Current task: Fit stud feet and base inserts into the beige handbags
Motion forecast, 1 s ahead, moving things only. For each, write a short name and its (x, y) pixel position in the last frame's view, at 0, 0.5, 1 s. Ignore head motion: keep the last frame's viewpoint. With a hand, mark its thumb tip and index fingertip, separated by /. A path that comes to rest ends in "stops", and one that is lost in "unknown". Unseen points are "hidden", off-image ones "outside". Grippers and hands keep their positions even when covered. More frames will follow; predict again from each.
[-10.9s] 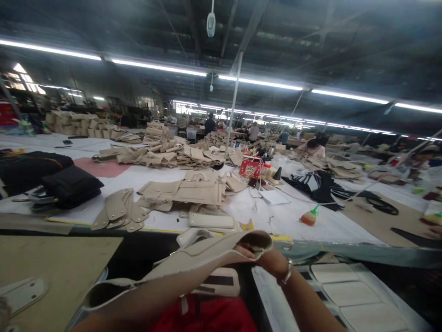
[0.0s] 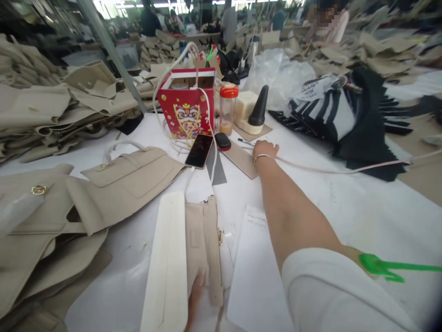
black pen: (247, 142) (272, 130) (305, 256)
right hand: (261, 142)/(260, 145) (277, 138)/(276, 140) (286, 241)/(288, 243)

